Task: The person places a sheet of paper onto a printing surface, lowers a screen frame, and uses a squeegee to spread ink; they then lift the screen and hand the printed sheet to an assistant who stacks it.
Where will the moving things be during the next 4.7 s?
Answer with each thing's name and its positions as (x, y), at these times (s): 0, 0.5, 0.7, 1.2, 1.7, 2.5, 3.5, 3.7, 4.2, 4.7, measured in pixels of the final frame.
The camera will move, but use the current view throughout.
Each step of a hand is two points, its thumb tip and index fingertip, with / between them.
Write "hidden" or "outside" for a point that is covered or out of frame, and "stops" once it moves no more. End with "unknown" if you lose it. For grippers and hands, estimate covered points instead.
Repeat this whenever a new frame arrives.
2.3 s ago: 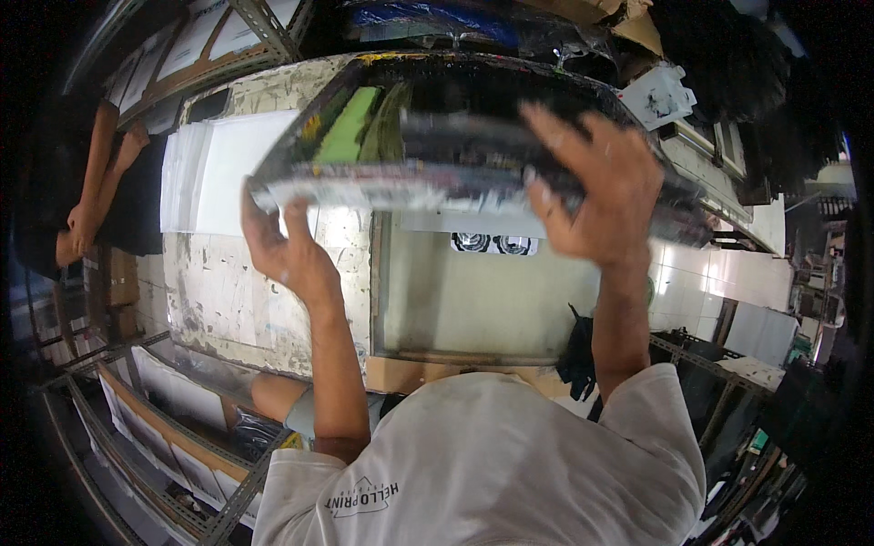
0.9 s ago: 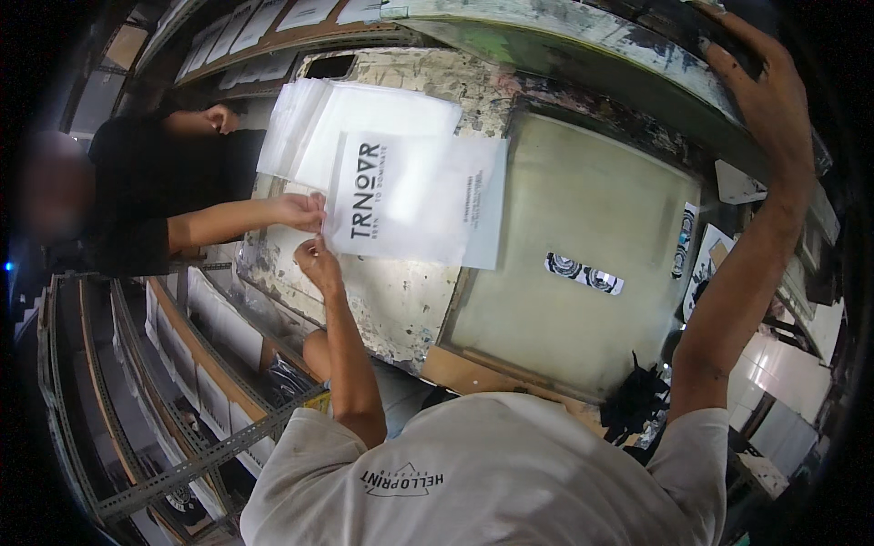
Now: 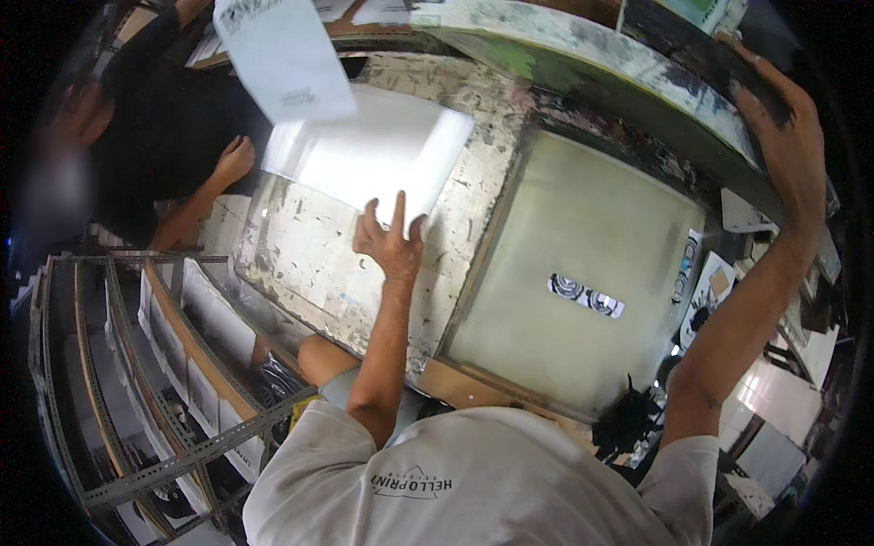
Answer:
paint-stained screen printing frame: (628, 75) (637, 73) (638, 74) (625, 80) (690, 113) (674, 114) (589, 210) stops
ink-covered black squeegee: (710, 66) (712, 62) (707, 61) (729, 75) (789, 148) (784, 140) (639, 159) (637, 153) (602, 290) (603, 264)
white translucent sheet: (380, 157) (385, 149) (386, 151) (513, 205) (617, 213) (614, 226) hidden hidden hidden hidden
left hand: (423, 215)/(401, 196) (420, 216)/(413, 209) (401, 199)/(399, 197) (522, 250)/(520, 218) (626, 269)/(634, 234) (630, 293)/(645, 256) (480, 291)/(437, 247) stops
right hand: (739, 90)/(753, 58) (741, 88)/(746, 55) (737, 88)/(746, 55) (730, 84)/(736, 60) (746, 88)/(740, 66) (731, 82)/(735, 57) (630, 158)/(630, 139) (626, 147)/(625, 130) (593, 297)/(593, 265) (591, 278)/(594, 234)

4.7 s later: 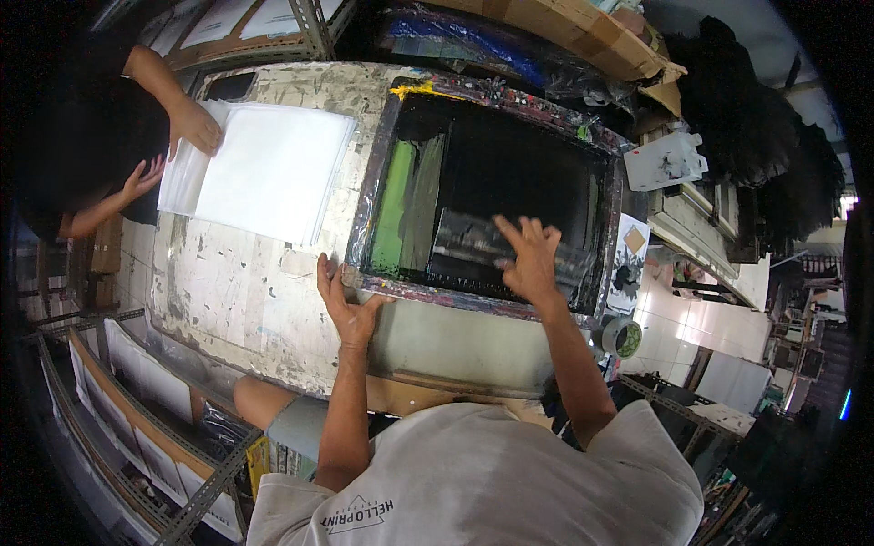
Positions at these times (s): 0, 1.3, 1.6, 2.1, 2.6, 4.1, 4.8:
paint-stained screen printing frame: (492, 195) (527, 195) (584, 176) (624, 133) (603, 119) (525, 63) (527, 67)
ink-covered black squeegee: (512, 246) (547, 278) (626, 149) (655, 96) (643, 82) (611, 47) (611, 46)
white translucent sheet: hidden hidden (570, 251) (538, 213) (530, 211) (162, 127) (162, 127)
white translucent sheet: (273, 173) (273, 173) (273, 173) (273, 173) (273, 173) (266, 155) (366, 189)
left hand: (394, 298)/(342, 263) (366, 265)/(315, 231) (382, 199)/(350, 174) (435, 249)/(419, 238) (428, 241)/(422, 243) (294, 195)/(287, 191) (410, 225)/(403, 200)
right hand: (503, 261)/(499, 218) (513, 301)/(519, 256) (574, 161)/(599, 101) (624, 86)/(635, 50) (609, 70)/(620, 33) (617, 81)/(644, 42) (625, 79)/(642, 40)

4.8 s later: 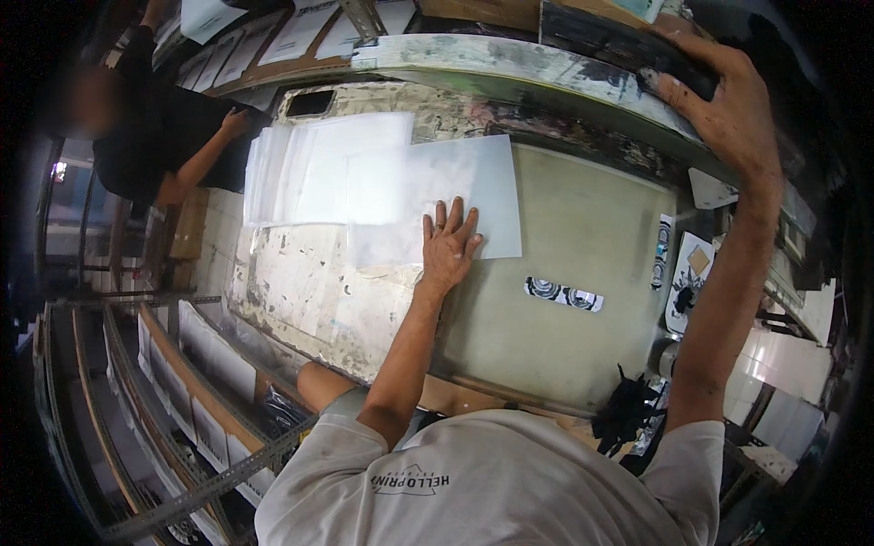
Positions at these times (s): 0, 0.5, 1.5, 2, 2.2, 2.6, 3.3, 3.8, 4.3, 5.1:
paint-stained screen printing frame: (567, 82) (615, 101) (591, 172) (562, 213) (557, 213) (558, 211) (560, 212) (589, 190) (614, 135) (588, 99)
ink-covered black squeegee: (642, 52) (687, 82) (652, 147) (575, 287) (572, 273) (594, 149) (593, 225) (638, 203) (671, 107) (663, 75)
white translucent sheet: (434, 201) (564, 205) (595, 241) (595, 241) (595, 241) (595, 241) (595, 241) (595, 241) (576, 222) (418, 231)
left hand: (479, 236)/(473, 212) (591, 259)/(602, 232) (498, 218)/(457, 172) (454, 297)/(410, 260) (455, 300)/(415, 266) (457, 308)/(413, 269) (446, 298)/(409, 263) (417, 211)/(377, 185) (493, 247)/(484, 248) (313, 255)/(287, 264)
right hand: (659, 84)/(671, 41) (636, 68)/(652, 39) (615, 162)/(632, 105) (560, 285)/(555, 255) (563, 287)/(559, 243) (585, 162)/(580, 122) (582, 229)/(564, 202) (603, 233)/(621, 159) (624, 112)/(639, 60) (654, 104)/(678, 56)

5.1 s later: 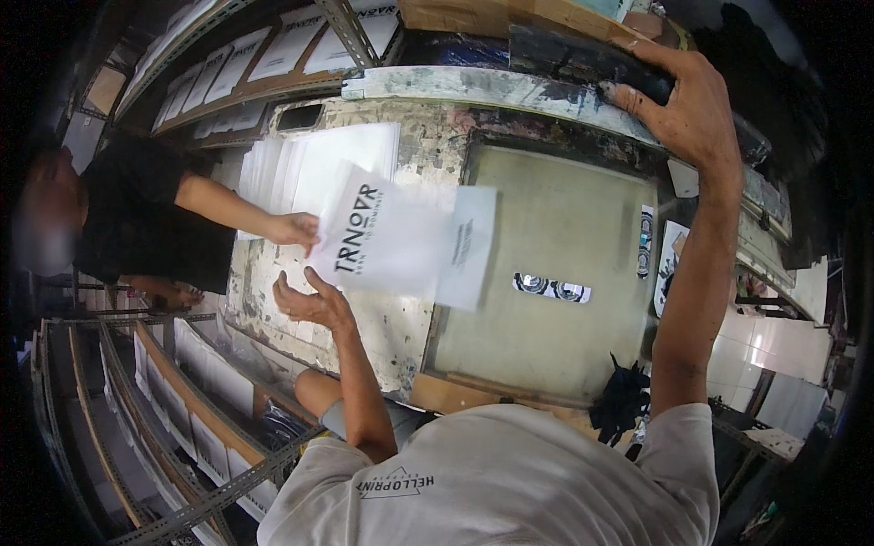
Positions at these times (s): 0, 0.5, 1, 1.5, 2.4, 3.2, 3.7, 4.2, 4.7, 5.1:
paint-stained screen printing frame: (553, 98) (548, 93) (546, 93) (573, 109) (588, 113) (541, 212) (533, 212) (530, 209) (542, 208) (566, 190)
ink-covered black squeegee: (621, 68) (616, 67) (613, 65) (628, 75) (635, 80) (570, 264) (565, 215) (577, 130) (570, 248) (603, 216)
white translucent sheet: (341, 153) (335, 180) (364, 183) (506, 200) (556, 221) hidden hidden hidden hidden (547, 268)
left hand: (306, 267)/(282, 277) (364, 219)/(358, 216) (421, 209)/(416, 195) (553, 245)/(558, 217) (604, 284)/(611, 255) (438, 296)/(400, 261) (449, 308)/(403, 276) (449, 310)/(402, 278) (436, 300)/(396, 269) (397, 233)/(339, 206)
right hand: (614, 96)/(634, 49) (601, 91)/(620, 46) (605, 90)/(629, 49) (592, 83)/(608, 44) (590, 79)/(609, 40) (560, 263)/(553, 233) (558, 227)/(551, 186) (563, 133)/(551, 106) (558, 252)/(543, 226) (567, 240)/(580, 172)

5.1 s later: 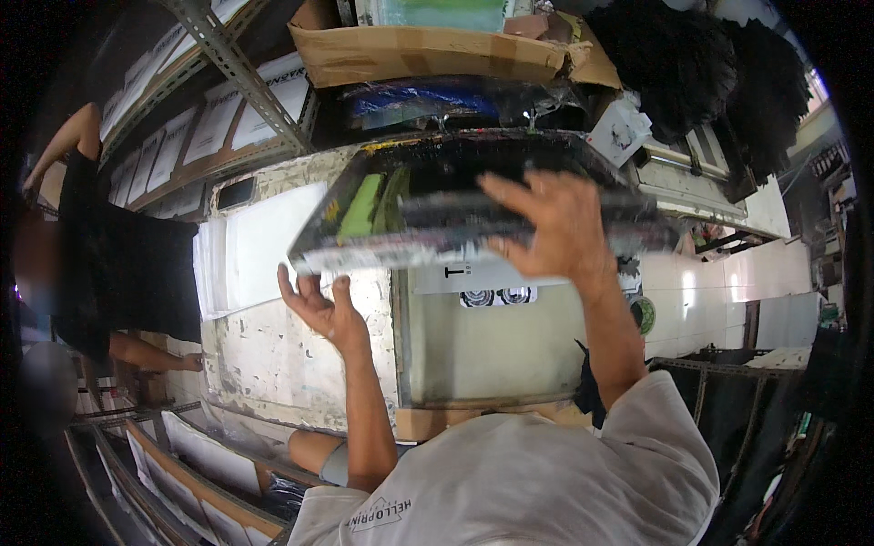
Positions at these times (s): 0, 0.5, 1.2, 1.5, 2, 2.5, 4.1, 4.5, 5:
paint-stained screen printing frame: (478, 202) (501, 136) (468, 124) (428, 124) (436, 114) (428, 110) (471, 124) (465, 126) (465, 220)
ink-covered black squeegee: (519, 216) (520, 96) (513, 79) (484, 72) (495, 71) (486, 68) (537, 80) (515, 80) (507, 245)
white translucent sheet: (478, 277) (494, 232) (458, 230) (371, 270) (275, 320) (275, 320) hidden hidden hidden
white translucent sheet: (259, 248) (259, 248) (259, 248) (259, 248) (259, 248) (273, 246) (492, 231) (487, 232) hidden
left hand: (342, 279)/(285, 264) (426, 287)/(413, 289) (369, 271)/(369, 274) (292, 322)/(294, 323) (325, 266)/(308, 253) (300, 264)/(297, 264) (543, 280)/(545, 249) (538, 281)/(540, 249) (371, 301)/(327, 278)
right hand: (491, 247)/(486, 183) (475, 106)/(483, 64) (468, 98)/(479, 56) (481, 100)/(490, 53) (504, 92)/(519, 47) (490, 91)/(499, 44) (475, 84)/(492, 55) (472, 91)/(490, 50) (502, 257)/(494, 218)

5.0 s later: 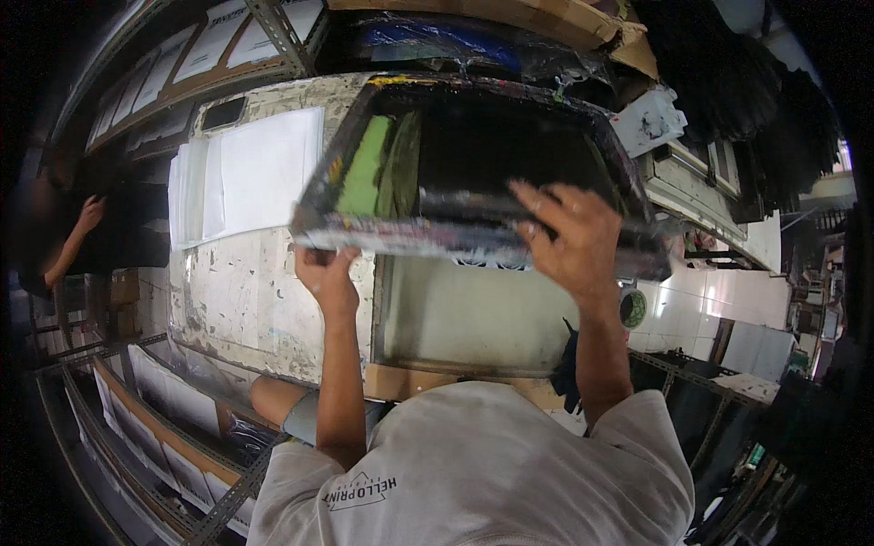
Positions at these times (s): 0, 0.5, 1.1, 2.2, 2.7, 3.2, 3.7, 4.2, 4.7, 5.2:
paint-stained screen printing frame: (481, 171) (473, 179) (469, 181) (499, 123) (497, 61) (483, 43) (473, 53) (481, 51) (482, 53) (470, 47)
ink-covered black squeegee: (526, 207) (505, 238) (508, 103) (565, 107) (572, 29) (569, 22) (556, 18) stops
white translucent sheet: hidden hidden hidden (508, 208) (506, 184) (355, 208) hidden hidden hidden hidden
left hand: (357, 244)/(310, 213) (386, 287)/(342, 260) (388, 290)/(342, 263) (349, 189)/(327, 177) (414, 216)/(411, 220) (273, 262)/(278, 263) (281, 223)/(264, 212) (297, 197)/(290, 197) (301, 202)/(293, 200) (335, 184)/(330, 174)
right hand: (516, 220)/(518, 176) (493, 250)/(484, 209) (500, 107)/(491, 78) (523, 144)/(533, 69) (538, 48)/(554, 2) (545, 45)/outside stops

